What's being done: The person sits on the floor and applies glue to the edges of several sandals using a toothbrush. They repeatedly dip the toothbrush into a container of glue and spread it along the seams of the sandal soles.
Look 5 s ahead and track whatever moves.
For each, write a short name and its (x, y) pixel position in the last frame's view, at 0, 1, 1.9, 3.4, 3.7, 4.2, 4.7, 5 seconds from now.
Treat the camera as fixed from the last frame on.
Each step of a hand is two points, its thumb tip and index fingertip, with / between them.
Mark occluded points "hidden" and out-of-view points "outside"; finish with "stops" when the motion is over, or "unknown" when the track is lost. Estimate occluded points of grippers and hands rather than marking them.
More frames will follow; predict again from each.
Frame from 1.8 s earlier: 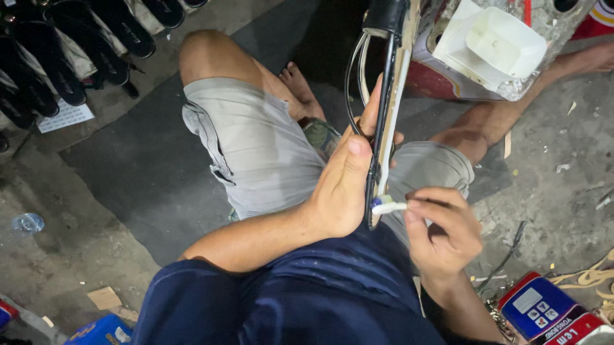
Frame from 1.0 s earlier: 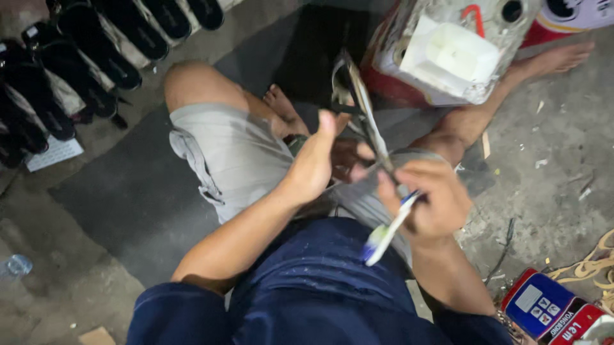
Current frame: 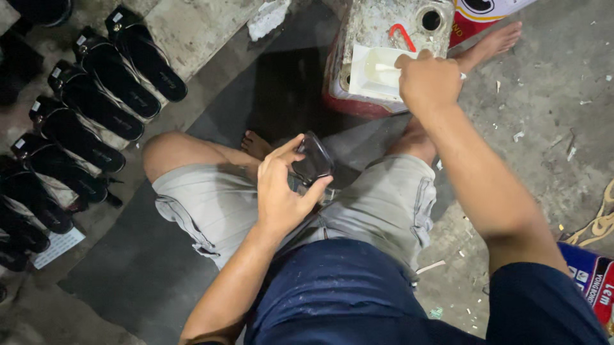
white and blue toothbrush: (395, 69) (351, 199) (360, 209) (375, 168) (374, 169) (368, 186) (364, 173) (360, 186)
black strappy sandal with tan underside: (311, 161) (315, 163) (317, 165) (321, 220) (323, 220) (325, 211) (324, 208) (319, 199)
left hand: (328, 178)/(299, 157) (316, 183)/(308, 195) (323, 184)/(294, 168) (313, 200)/(330, 152) (315, 198)/(331, 151) (305, 186)/(319, 139) (306, 185)/(314, 138) (303, 184)/(305, 136)
right hand: (406, 69)/(404, 65) (359, 201)/(356, 193) (362, 212)/(365, 205) (386, 164)/(387, 161) (385, 162)/(387, 161) (378, 179)/(379, 176) (372, 172)/(375, 170) (365, 183)/(369, 180)

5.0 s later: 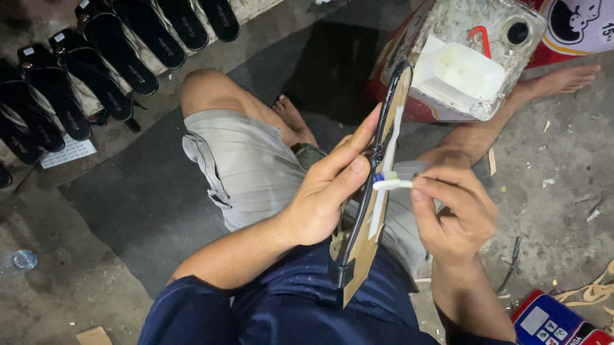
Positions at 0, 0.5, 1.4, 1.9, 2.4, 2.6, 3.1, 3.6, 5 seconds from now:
white and blue toothbrush: (411, 184) (472, 94) (402, 175) (400, 188) (388, 211) (386, 217) (386, 223) (386, 236) (451, 144)
black strappy sandal with tan underside: (375, 184) (346, 178) (367, 173) (370, 165) (357, 154) (355, 153) (355, 148) (354, 148) (340, 140)
left hand: (367, 164)/(378, 117) (335, 141)/(347, 146) (357, 148)/(366, 153) (356, 150)/(362, 156) (346, 137)/(353, 148) (344, 136)/(352, 148) (345, 133)/(354, 143) (342, 128)/(350, 140) (330, 170)/(306, 106)
right hand: (416, 182)/(424, 180) (477, 105)/(478, 92) (407, 181)/(409, 172) (402, 190)/(407, 184) (389, 211)/(395, 204) (387, 217)/(392, 210) (390, 221)/(396, 214) (394, 231)/(397, 223) (441, 177)/(415, 150)

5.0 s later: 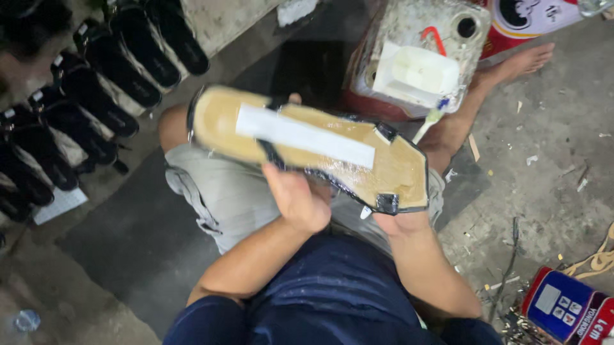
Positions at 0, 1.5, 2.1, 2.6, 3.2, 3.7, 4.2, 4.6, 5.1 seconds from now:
white and blue toothbrush: (418, 136) (379, 171) (358, 187) (363, 173) (387, 146) (398, 166) (441, 103) (433, 81) (391, 171)
black strappy sandal with tan underside: (309, 147) hidden hidden hidden hidden hidden outside outside hidden
black strappy sandal with tan underside: (180, 36) (180, 36) (180, 36) (180, 36) (230, 27) (357, 156) (336, 191) (325, 171) (345, 150)
right hand: (413, 169)/(386, 146) (352, 189)/(369, 183) (334, 201)/(349, 198) (340, 187)/(356, 185) (361, 157)/(375, 161) (359, 208)/(381, 184) (447, 118)/(458, 109) (447, 87)/(442, 76) (400, 180)/(400, 171)

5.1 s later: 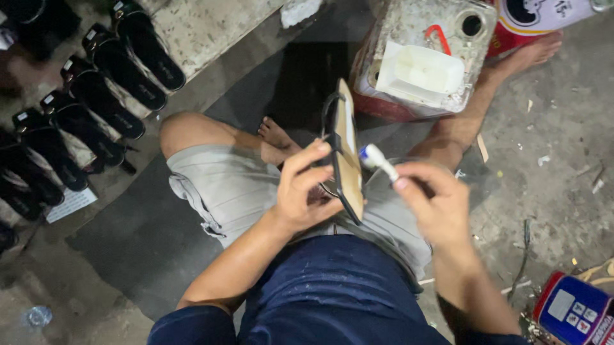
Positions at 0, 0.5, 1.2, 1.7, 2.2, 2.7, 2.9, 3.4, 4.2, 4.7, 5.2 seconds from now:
white and blue toothbrush: (391, 172) (384, 177) (383, 199) (388, 199) (389, 212) (396, 196) (403, 188) (398, 197) (395, 191) (401, 195) (398, 207)
black strappy sandal with tan underside: (343, 153) (348, 158) (351, 167) (357, 181) (355, 181) (363, 200) (370, 215) (362, 226) (359, 228) (354, 222) (347, 220)
left hand: (356, 196)/(326, 168) (358, 203)/(338, 178) (360, 213)/(337, 180) (360, 226)/(340, 178) (358, 222)/(335, 158) (361, 241)/(351, 154) (362, 248)/(361, 158) (351, 241)/(355, 154) (333, 189)/(345, 141) (331, 188)/(338, 137) (320, 183)/(336, 135)
right hand: (401, 182)/(401, 172) (391, 185)/(392, 176) (388, 202)/(391, 195) (390, 200)/(394, 192) (391, 210)/(398, 203) (399, 197)/(406, 189) (408, 189)/(416, 181) (406, 194)/(411, 185) (400, 187)/(407, 181) (411, 193)/(417, 186) (403, 202)/(408, 198)

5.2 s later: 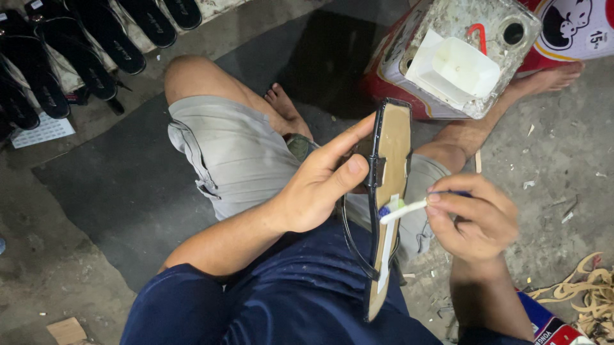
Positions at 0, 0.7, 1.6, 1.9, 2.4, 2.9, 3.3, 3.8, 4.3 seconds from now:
white and blue toothbrush: (422, 204) (447, 213) (415, 162) (492, 85) (506, 119) (442, 147) (437, 143) (418, 166) (403, 190)
black strappy sandal with tan underside: (386, 206) (358, 151) (352, 121) (346, 136) (344, 133) (387, 143) (392, 150) (398, 124) (387, 106)
left hand: (361, 162)/(380, 117) (309, 107)/(350, 69) (325, 128)/(366, 128) (325, 136)/(352, 130) (323, 130)/(350, 134) (357, 144)/(388, 140) (364, 156)/(393, 172) (365, 154)/(391, 120) (355, 149)/(385, 107)
right hand: (428, 200)/(436, 196) (406, 225)/(401, 196) (408, 173)/(408, 160) (497, 93)/(496, 82) (506, 131)/(509, 117) (441, 156)/(449, 144) (438, 147)/(446, 138) (421, 167)/(428, 160) (409, 188)/(418, 181)

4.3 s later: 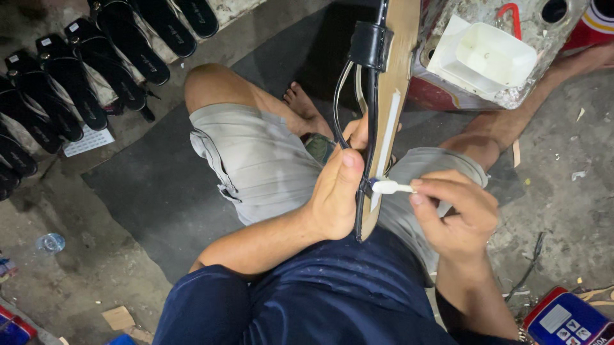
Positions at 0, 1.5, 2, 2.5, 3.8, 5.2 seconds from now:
white and blue toothbrush: (409, 189) (409, 189) (397, 211) (405, 228) (511, 60) (404, 199)
black strappy sandal with tan underside: (384, 105) (373, 114) (361, 112) (350, 102) (378, 134) (373, 130)
left hand: (349, 153)/(383, 105) (348, 159)/(365, 109) (332, 142)/(358, 98) (320, 120)/(343, 81) (388, 169)/(362, 120) (371, 162)/(363, 166)
right hand: (415, 187)/(423, 180) (418, 193)/(422, 184) (399, 206)/(408, 200) (390, 218)/(406, 202) (515, 64)/(517, 56) (409, 204)/(413, 197)

